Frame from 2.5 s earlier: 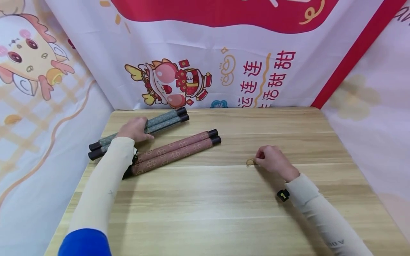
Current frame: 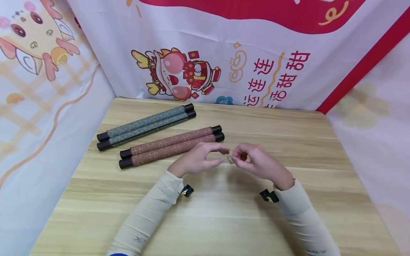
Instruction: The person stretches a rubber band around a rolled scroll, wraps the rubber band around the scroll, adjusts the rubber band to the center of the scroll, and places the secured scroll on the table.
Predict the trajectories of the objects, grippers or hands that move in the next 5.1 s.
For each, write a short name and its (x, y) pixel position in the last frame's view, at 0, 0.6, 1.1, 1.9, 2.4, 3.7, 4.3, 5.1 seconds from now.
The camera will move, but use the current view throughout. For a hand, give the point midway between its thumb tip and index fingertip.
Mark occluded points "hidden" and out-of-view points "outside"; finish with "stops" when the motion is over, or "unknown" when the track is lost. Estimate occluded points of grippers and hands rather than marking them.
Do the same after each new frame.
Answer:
yellow rubber band: (230, 159) (231, 166) (229, 167) (222, 155) (221, 149) (222, 157) (221, 150) (235, 151)
left hand: (223, 155) (228, 164) (225, 164) (215, 155) (206, 149) (219, 158) (208, 149) (182, 137)
right hand: (230, 160) (231, 166) (228, 163) (225, 154) (231, 152) (218, 159) (229, 154) (233, 152)

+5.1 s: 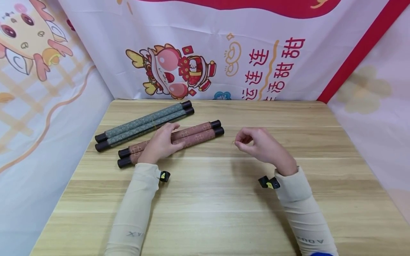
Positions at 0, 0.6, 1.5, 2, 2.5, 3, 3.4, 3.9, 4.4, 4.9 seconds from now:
reddish-brown rolled scroll: (173, 142) (174, 143) (175, 146) (181, 145) (187, 148) (186, 144) (186, 142) (189, 145) (196, 150) (192, 146)
yellow rubber band: (234, 143) (235, 142) (238, 138) (244, 139) (244, 139) (242, 133) (240, 127) (241, 135) (249, 161) (239, 144)
left hand: (180, 133) (179, 139) (182, 145) (187, 147) (192, 150) (192, 146) (193, 143) (196, 147) (201, 152) (200, 148)
right hand: (233, 145) (234, 144) (239, 140) (244, 138) (243, 139) (242, 140) (240, 138) (240, 137) (240, 142) (237, 144)

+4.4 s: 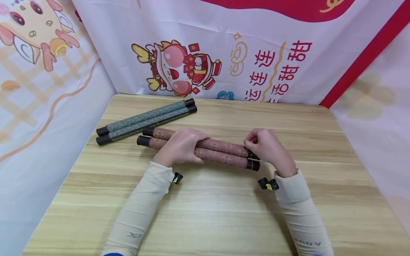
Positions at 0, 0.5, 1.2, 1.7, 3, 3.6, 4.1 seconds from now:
yellow rubber band: (251, 162) (242, 144) (240, 131) (239, 143) (234, 142) (240, 147) hidden
left hand: (204, 151) (202, 147) (201, 144) (202, 147) (201, 155) (226, 154) (235, 147)
right hand: (243, 142) (240, 144) (236, 144) (237, 143) (232, 137) (236, 135) (236, 134)

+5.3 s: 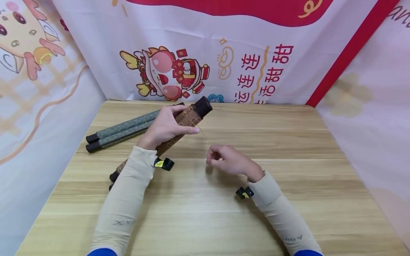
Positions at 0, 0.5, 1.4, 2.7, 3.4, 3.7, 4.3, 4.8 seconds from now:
reddish-brown rolled scroll: (164, 144) (169, 153) (170, 154) (175, 153) (178, 154) (180, 154) (180, 154) (183, 151)
yellow rubber band: (201, 129) (210, 133) (216, 137) (221, 137) hidden hidden hidden (209, 143)
left hand: (194, 120) (205, 133) (208, 129) (210, 128) (226, 140) (225, 142) (222, 143) (213, 144)
right hand: (205, 161) (204, 163) (202, 164) (221, 141) (223, 131) (226, 129) (226, 129) (229, 130)

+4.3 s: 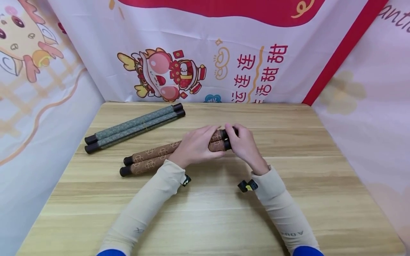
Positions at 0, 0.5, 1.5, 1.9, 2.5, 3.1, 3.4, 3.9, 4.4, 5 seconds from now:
reddish-brown rolled scroll: (178, 153) (181, 150) (184, 149) (182, 150) (182, 148) (189, 147) (185, 148) (185, 148) (184, 149) (163, 139)
yellow rubber band: hidden (206, 142) (202, 143) hidden hidden (190, 149) (185, 150) (184, 148) (184, 150) (164, 138)
left hand: (219, 141) (211, 142) (204, 142) (216, 143) (218, 137) (195, 146) (188, 148) (186, 149) (184, 150) (165, 140)

